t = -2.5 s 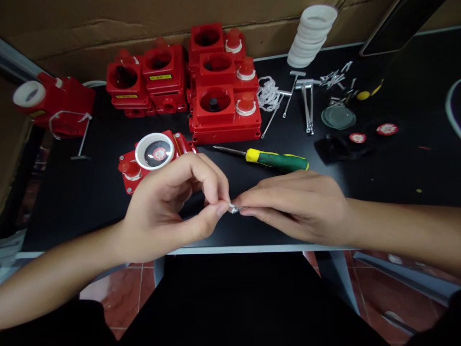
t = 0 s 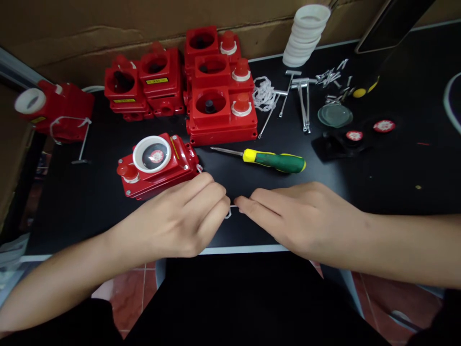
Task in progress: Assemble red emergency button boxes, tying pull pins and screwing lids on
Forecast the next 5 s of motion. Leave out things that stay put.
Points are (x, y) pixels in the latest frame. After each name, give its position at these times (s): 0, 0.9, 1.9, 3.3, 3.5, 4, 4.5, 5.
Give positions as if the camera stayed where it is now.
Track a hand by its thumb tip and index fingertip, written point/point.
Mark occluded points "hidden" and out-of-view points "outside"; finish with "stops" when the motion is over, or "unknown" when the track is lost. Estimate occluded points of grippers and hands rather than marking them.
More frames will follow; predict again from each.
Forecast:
metal T-handle pull pin: (235, 206) (235, 204) (233, 202) (262, 194) (257, 191) (254, 188) (240, 182) (245, 181)
white string: (228, 212) (233, 209) (214, 201) (233, 203) (240, 195) (232, 183) (231, 173) (234, 185)
left hand: (222, 211)/(220, 216) (225, 202)/(219, 209) (214, 200)/(204, 208) (230, 209)/(233, 192) (236, 218)/(239, 209) (223, 197)/(233, 205) (223, 189)/(239, 177) (217, 186)/(246, 181)
right hand: (258, 204)/(242, 203) (264, 201)/(246, 207) (245, 196)/(243, 200) (238, 203)/(237, 205) (241, 201)/(243, 200) (250, 183)/(257, 182) (243, 198)/(245, 204) (238, 208)/(237, 216)

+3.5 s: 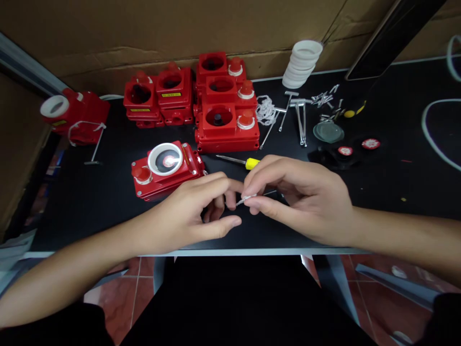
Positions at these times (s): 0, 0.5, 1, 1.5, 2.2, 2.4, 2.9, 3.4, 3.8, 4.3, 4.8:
metal T-handle pull pin: (259, 196) (258, 192) (245, 186) (249, 186) (255, 189) (256, 192) (255, 190) (247, 189) (251, 189) (239, 189) (240, 188)
white string: (245, 198) (237, 187) (236, 179) (238, 189) (240, 199) (237, 197) (238, 201) (234, 194) (236, 202) (234, 204) (238, 200)
left hand: (239, 220)/(242, 212) (229, 199)/(238, 207) (230, 191)/(244, 182) (223, 189)/(250, 186) (235, 207)/(244, 213) (237, 207)/(239, 208) (237, 211)/(242, 193) (235, 201)/(229, 197) (235, 206)/(233, 202) (231, 208)/(233, 210) (235, 208)/(235, 199)
right hand: (245, 203)/(248, 202) (253, 189)/(260, 188) (246, 202)/(248, 207) (241, 211)/(240, 219) (245, 198)/(251, 201) (244, 200)/(250, 201) (240, 199)/(244, 197) (241, 206)/(243, 212) (244, 208)/(238, 214) (240, 210)/(235, 217) (234, 207)/(240, 207)

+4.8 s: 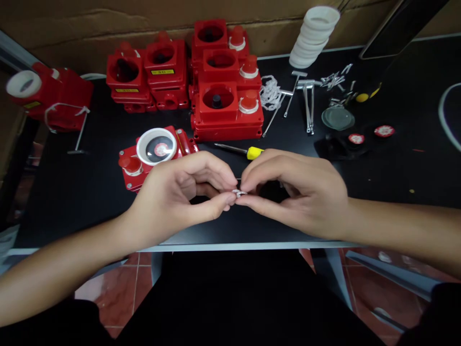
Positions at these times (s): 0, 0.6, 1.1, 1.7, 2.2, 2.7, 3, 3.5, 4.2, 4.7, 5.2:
metal T-handle pull pin: (241, 180) (240, 178) (240, 179) (238, 179) (236, 181) (233, 183) (231, 185) (241, 182) (239, 183) (239, 179) (241, 179)
white string: (238, 193) (238, 196) (241, 203) (235, 204) (231, 199) (223, 202) (227, 201) (234, 194) (230, 201) (232, 198) (235, 196)
left hand: (235, 202)/(235, 193) (235, 202)/(241, 193) (240, 207)/(244, 207) (230, 205)/(234, 212) (227, 206)/(218, 206) (221, 209)/(215, 209) (246, 196)/(217, 199) (243, 190)/(228, 196) (236, 196)/(232, 199) (232, 191)/(228, 196) (229, 186)/(224, 194)
right hand: (235, 201)/(241, 201) (241, 197)/(246, 201) (242, 204)/(246, 210) (239, 211)/(246, 212) (241, 202)/(242, 202) (240, 202)/(230, 206) (241, 201)/(223, 206) (255, 186)/(245, 196) (253, 207)/(246, 195) (238, 200)/(239, 198) (250, 193)/(244, 198)

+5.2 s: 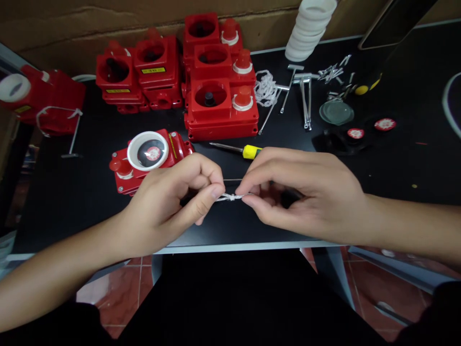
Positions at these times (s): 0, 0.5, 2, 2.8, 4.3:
metal T-handle pull pin: (235, 180) (237, 179) (244, 180) (242, 183) (238, 183)
left hand: (223, 187)/(217, 196) (219, 184)/(207, 195) (222, 201)/(227, 192) (216, 196)/(216, 207) (181, 190)/(213, 178)
right hand: (245, 193)/(239, 199) (252, 196)/(247, 201) (257, 186)/(263, 200) (253, 192)/(266, 205) (283, 145)/(280, 157)

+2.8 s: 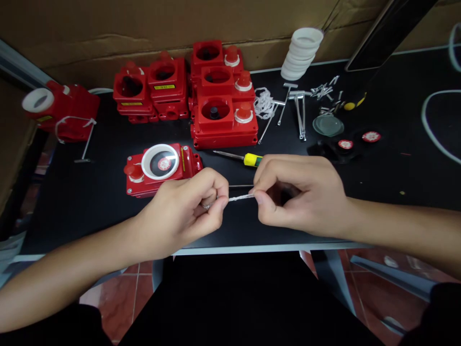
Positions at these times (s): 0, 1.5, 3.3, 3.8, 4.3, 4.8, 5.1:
red emergency button box with white ring: (162, 169) (162, 169) (146, 150) (148, 157) stops
metal T-handle pull pin: (245, 186) (241, 186) (288, 196) (268, 201) (256, 197) (244, 200) (235, 205)
white string: (240, 198) (235, 198) (240, 200) (243, 214) (238, 204) (222, 208) (210, 205)
left hand: (220, 199)/(221, 208) (190, 192)/(220, 182) (183, 177)/(172, 196) (226, 216)/(227, 204) (233, 213)/(235, 211) (222, 207)/(214, 213) (213, 206)/(206, 214)
right hand: (254, 195)/(266, 207) (281, 153)/(278, 164) (313, 176)/(315, 189) (292, 185)/(295, 199) (271, 187)/(276, 192) (265, 187)/(272, 196) (255, 194)/(258, 198)

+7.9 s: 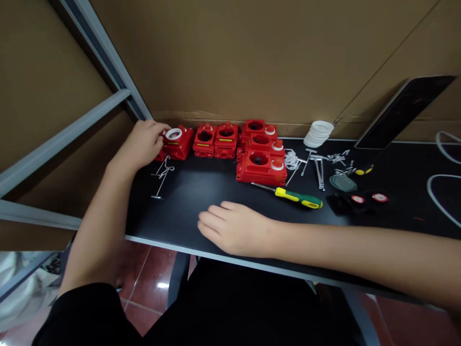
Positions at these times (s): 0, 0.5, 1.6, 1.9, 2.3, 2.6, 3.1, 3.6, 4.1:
white plastic ring lid: (322, 127) (322, 127) (322, 127) (322, 127) (322, 127) (324, 121) (324, 117) (321, 118) (305, 122)
left hand: (166, 136)/(171, 134) (210, 161)/(208, 166) (220, 173)/(224, 170) (225, 176)/(227, 175) (244, 155)/(248, 151) (245, 168)/(253, 150) (243, 177)/(244, 149) (243, 186)/(244, 151) (248, 184)/(248, 152)
right hand: (204, 231)/(205, 230) (324, 159)/(325, 169) (349, 146)/(331, 141) (328, 150)/(315, 136) (317, 137)/(307, 126) (316, 136)/(308, 129) (326, 130)/(315, 129) (325, 133)/(312, 131) (317, 145)/(303, 142)

